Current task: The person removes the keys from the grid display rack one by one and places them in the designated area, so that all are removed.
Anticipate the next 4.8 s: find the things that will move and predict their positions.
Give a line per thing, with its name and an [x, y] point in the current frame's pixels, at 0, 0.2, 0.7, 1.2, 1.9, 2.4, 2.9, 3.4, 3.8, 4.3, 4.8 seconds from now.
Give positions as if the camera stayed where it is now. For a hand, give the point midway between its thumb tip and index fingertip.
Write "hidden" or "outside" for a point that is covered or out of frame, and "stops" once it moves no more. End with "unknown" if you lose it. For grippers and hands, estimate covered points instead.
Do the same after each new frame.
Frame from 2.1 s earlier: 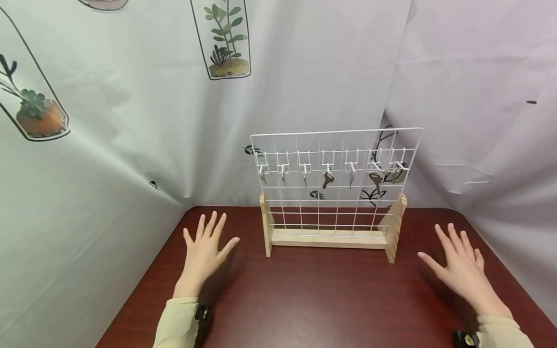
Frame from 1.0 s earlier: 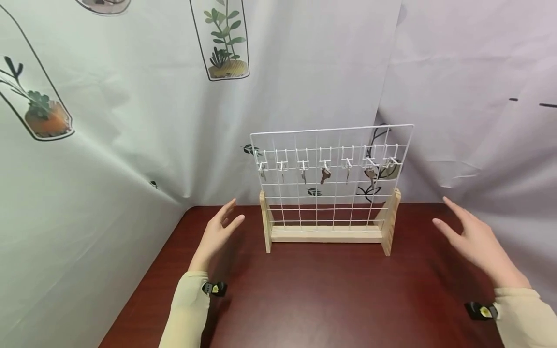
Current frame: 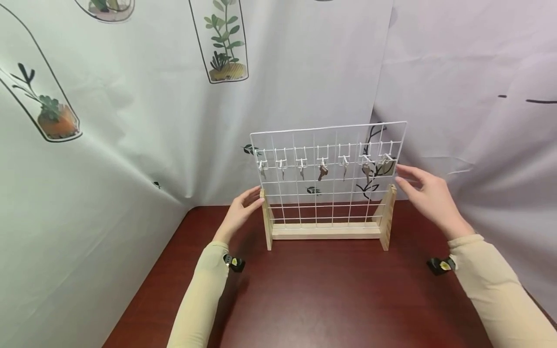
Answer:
silver key: [386, 167] [386, 167] [386, 167] [384, 168] [389, 171] [392, 171] [387, 179] [361, 204] [340, 224] [320, 244] [303, 258]
right hand: [395, 172] [391, 170] [384, 167] [384, 164] [391, 164] [395, 168] [390, 176] [361, 202] [339, 223] [320, 244] [303, 260]

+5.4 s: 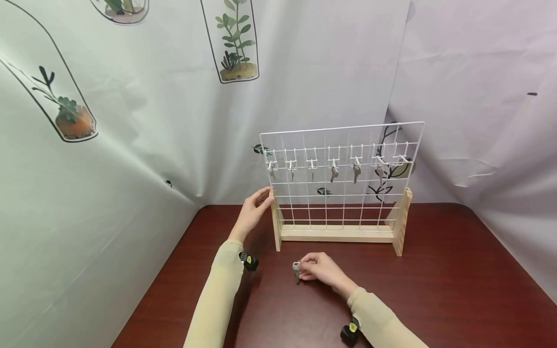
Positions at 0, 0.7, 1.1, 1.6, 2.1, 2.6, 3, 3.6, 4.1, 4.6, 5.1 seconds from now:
right hand: [295, 269] [289, 278] [289, 280] [291, 281] [291, 282] [292, 281] [301, 277] [342, 254] [367, 226] [385, 184] [384, 176]

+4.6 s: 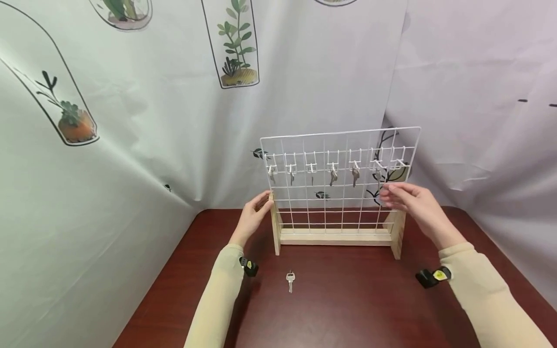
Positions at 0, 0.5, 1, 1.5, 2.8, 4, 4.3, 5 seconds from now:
silver key: [377, 177] [377, 177] [376, 178] [381, 180] [339, 220] [311, 267] [308, 271] [307, 272]
right hand: [383, 187] [383, 180] [379, 174] [381, 175] [338, 217] [310, 264] [307, 270] [306, 271]

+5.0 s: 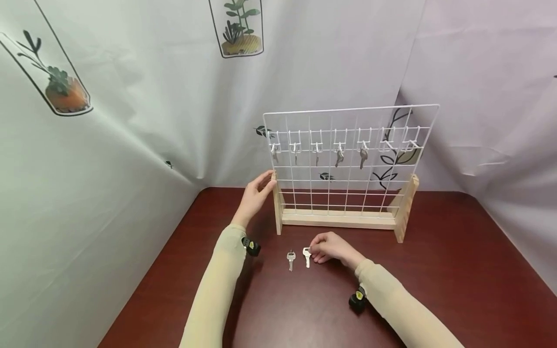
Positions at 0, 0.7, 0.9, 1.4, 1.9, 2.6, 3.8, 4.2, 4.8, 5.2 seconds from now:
right hand: [307, 254] [308, 256] [308, 256] [307, 258] [306, 260] [321, 256] [367, 165] [362, 156] stops

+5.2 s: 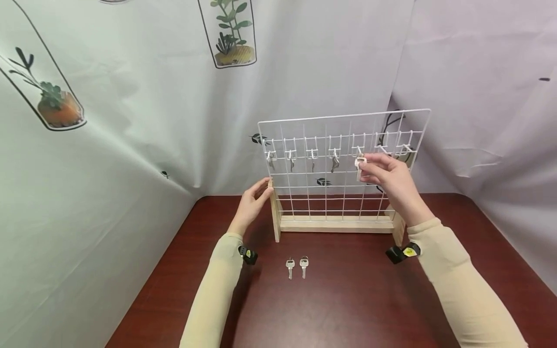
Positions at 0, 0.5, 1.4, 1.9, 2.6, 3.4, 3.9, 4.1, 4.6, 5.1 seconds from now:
silver key: [359, 167] [364, 167] [339, 214] [329, 236] [320, 260] [320, 263] stops
right hand: [358, 162] [363, 160] [339, 210] [330, 233] [319, 258] [314, 259] [315, 262] stops

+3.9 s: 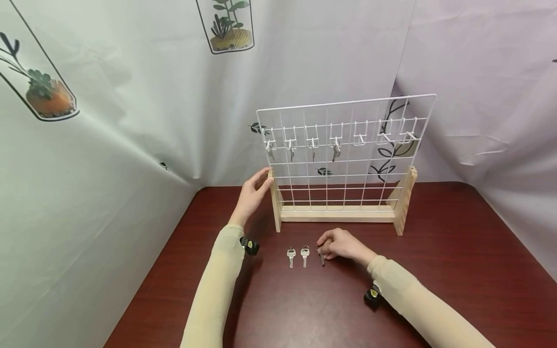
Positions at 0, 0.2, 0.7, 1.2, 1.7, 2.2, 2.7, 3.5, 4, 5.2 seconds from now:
silver key: [336, 152] [336, 152] [336, 152] [336, 152] [336, 152] [336, 152] [336, 152] [335, 154] [333, 157] [338, 167]
right hand: [315, 253] [315, 254] [314, 256] [314, 256] [318, 255] [332, 237] [339, 189] [333, 151] [332, 153] [338, 163]

